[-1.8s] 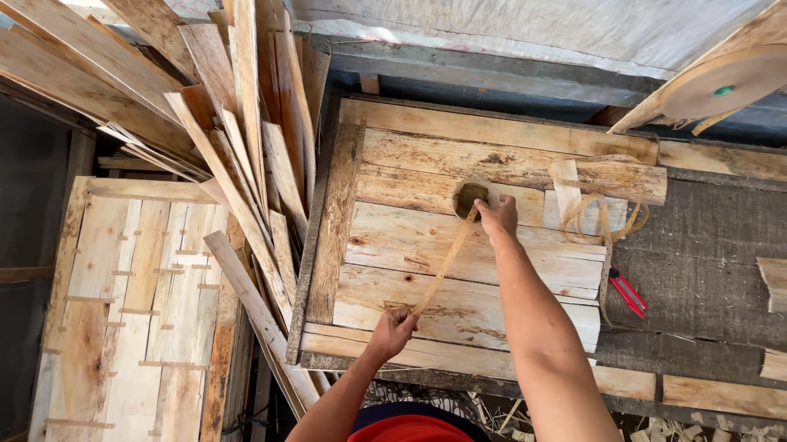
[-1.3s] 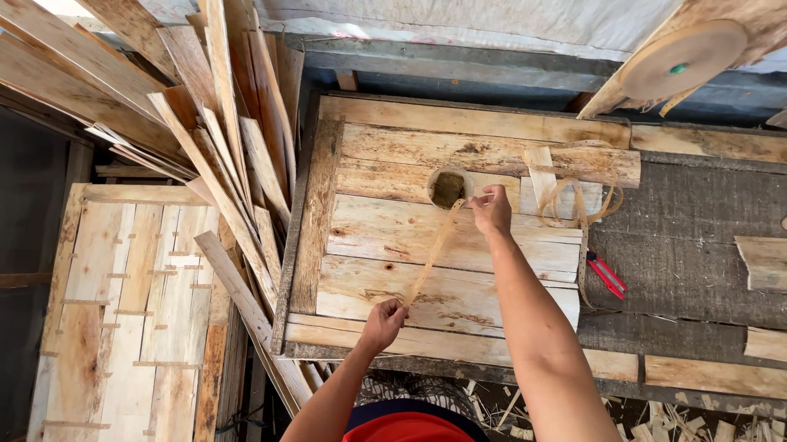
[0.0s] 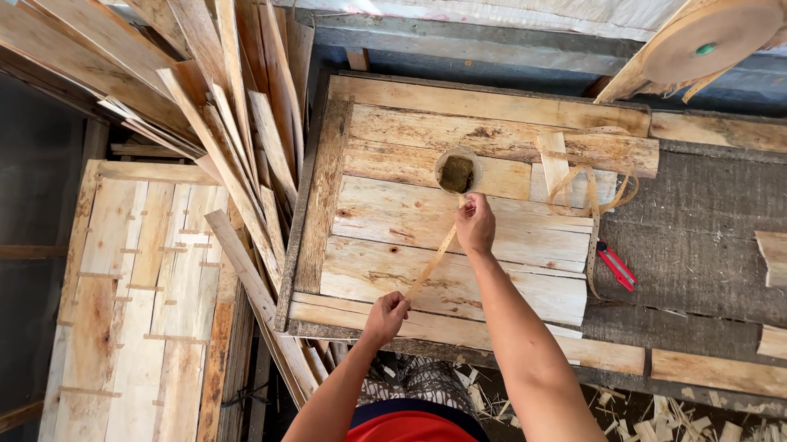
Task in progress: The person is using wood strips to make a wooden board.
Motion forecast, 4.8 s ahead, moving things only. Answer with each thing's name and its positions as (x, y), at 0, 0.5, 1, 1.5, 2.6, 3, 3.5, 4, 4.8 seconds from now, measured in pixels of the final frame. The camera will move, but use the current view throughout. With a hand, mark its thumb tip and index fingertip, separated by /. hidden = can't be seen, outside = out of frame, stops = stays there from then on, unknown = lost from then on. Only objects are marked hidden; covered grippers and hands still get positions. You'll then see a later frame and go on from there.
strip of brown paper tape: (434, 259) (431, 259) (405, 272) (364, 285) (345, 300) (345, 301) stops
left hand: (409, 300)/(404, 313) (390, 307)/(385, 318) (362, 328)/(366, 334) (345, 353)/(350, 357) (335, 363)/(336, 375) (334, 364)/(336, 376) (336, 365)/(338, 377) (332, 363)/(333, 379) (328, 373)/(314, 364)
right hand: (461, 206)/(467, 198) (473, 205)/(479, 205) (447, 218)/(450, 218) (383, 221)/(385, 221) (357, 234)/(361, 237) stops

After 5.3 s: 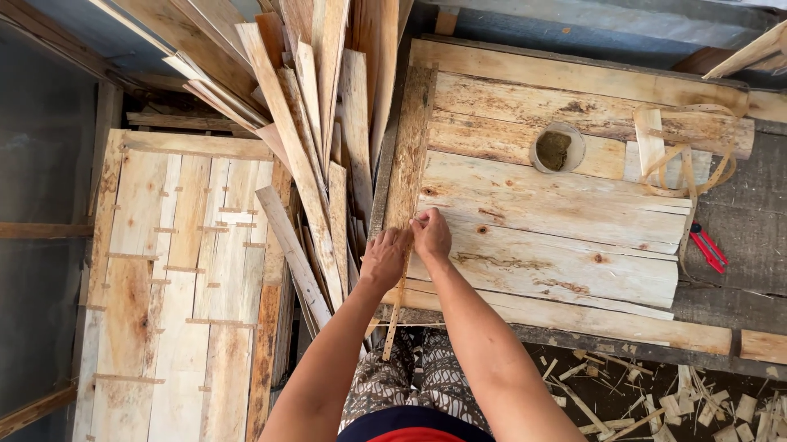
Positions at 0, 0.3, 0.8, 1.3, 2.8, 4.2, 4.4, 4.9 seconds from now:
left hand: (401, 253)/(406, 230) (397, 253)/(404, 228) (391, 252)/(402, 231) (384, 255)/(406, 231) (388, 256)/(404, 231) (382, 249)/(406, 231) (389, 247)/(407, 235) (412, 237)/(404, 233)
right hand: (412, 219)/(423, 218) (413, 217)/(421, 218) (406, 219)/(424, 219) (405, 219)/(422, 219) (410, 215)/(424, 218) (412, 254)/(422, 245) (414, 261)/(423, 249) (416, 260)/(425, 253)

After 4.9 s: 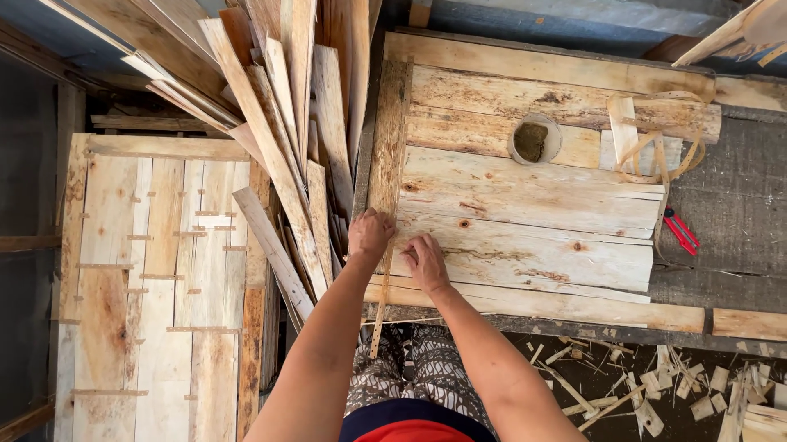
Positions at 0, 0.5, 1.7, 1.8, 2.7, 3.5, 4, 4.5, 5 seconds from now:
left hand: (395, 233)/(387, 228) (392, 238)/(385, 229) (395, 230)/(385, 228) (395, 228)/(383, 226) (394, 248)/(382, 223) (390, 257)/(381, 222) (388, 258)/(383, 223) (378, 268)/(383, 233) (376, 266)/(391, 232)

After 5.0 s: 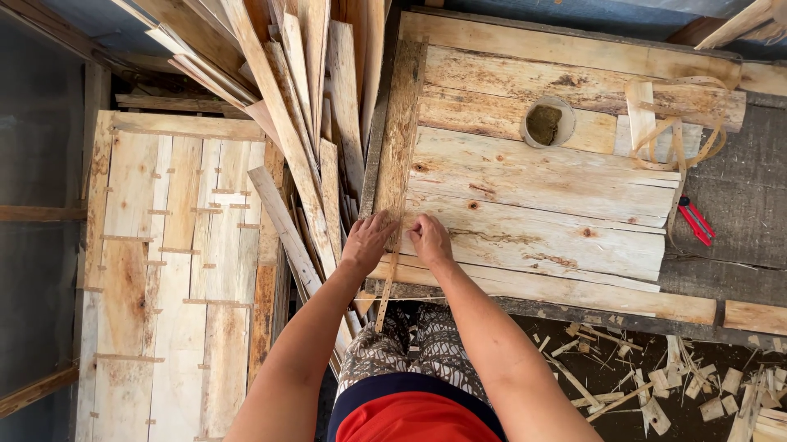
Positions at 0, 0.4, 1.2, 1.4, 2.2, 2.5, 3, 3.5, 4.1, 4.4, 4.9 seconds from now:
left hand: (381, 252)/(398, 218) (381, 251)/(398, 221) (381, 245)/(398, 218) (379, 245)/(398, 219) (388, 258)/(398, 218) (387, 262)/(399, 218) (388, 260)/(398, 218) (383, 261)/(389, 223) (396, 278)/(387, 278) (394, 278)/(382, 281) (400, 291)/(385, 289)
right hand: (408, 235)/(416, 231) (397, 238)/(416, 228) (392, 252)/(413, 228) (392, 255)/(413, 228) (392, 255)/(414, 227) (392, 254)/(412, 226) (392, 265)/(412, 228) (398, 255)/(412, 233) stops

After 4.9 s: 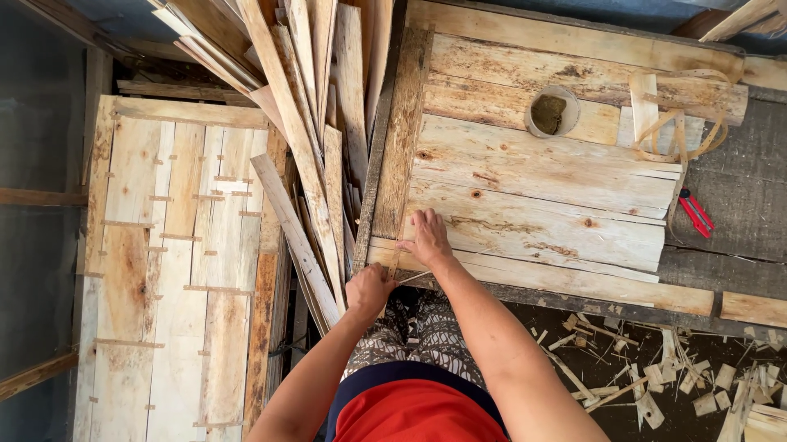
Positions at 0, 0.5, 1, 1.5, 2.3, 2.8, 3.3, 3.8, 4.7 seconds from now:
strip of brown paper tape: (393, 264) (391, 269) (395, 273) (406, 275) (370, 206) (376, 210) (375, 210) (376, 221) (399, 224)
left hand: (398, 282)/(383, 281) (390, 297)/(364, 303) (395, 290)/(388, 294) (415, 292)/(407, 294) (366, 210)/(381, 220) (369, 205)/(380, 226) (369, 203)/(381, 217) (364, 211)/(379, 221) (394, 247)/(393, 248)
right hand: (396, 248)/(413, 221) (396, 247)/(413, 223) (396, 249)/(414, 223) (395, 256)/(415, 222) (393, 241)/(409, 228) (393, 237)/(410, 227) (400, 220)/(413, 222) (395, 216)/(419, 229) (407, 209)/(408, 207)

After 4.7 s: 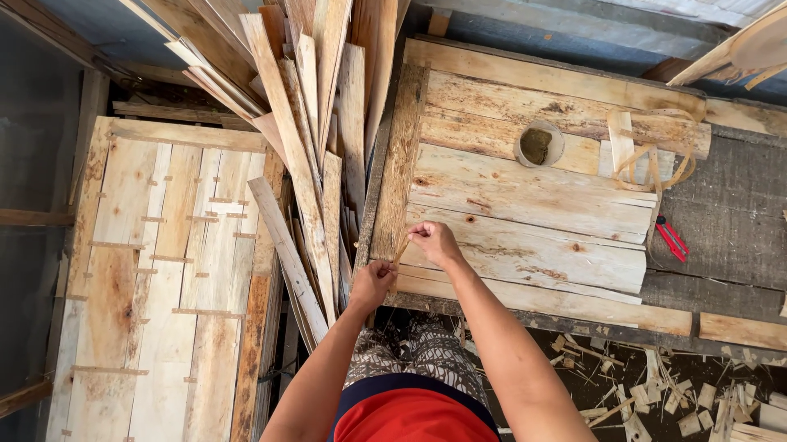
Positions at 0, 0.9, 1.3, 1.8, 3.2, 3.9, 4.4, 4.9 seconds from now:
strip of brown paper tape: (401, 249) (395, 282) (390, 283) (389, 286) (388, 278) (402, 279) (378, 261) (380, 272)
left hand: (396, 273)/(394, 273) (402, 295)/(386, 296) (397, 294)/(381, 302) (394, 296)/(378, 303) (399, 288)/(387, 295) (410, 298)/(397, 294) (374, 283)/(370, 277) (374, 280)/(369, 276)
right hand: (409, 235)/(409, 233) (386, 253)/(388, 252) (378, 256)/(379, 255) (376, 256)/(378, 256) (375, 268)/(381, 241) (380, 268)/(390, 247) (379, 245)/(385, 245) (387, 270)/(389, 269)

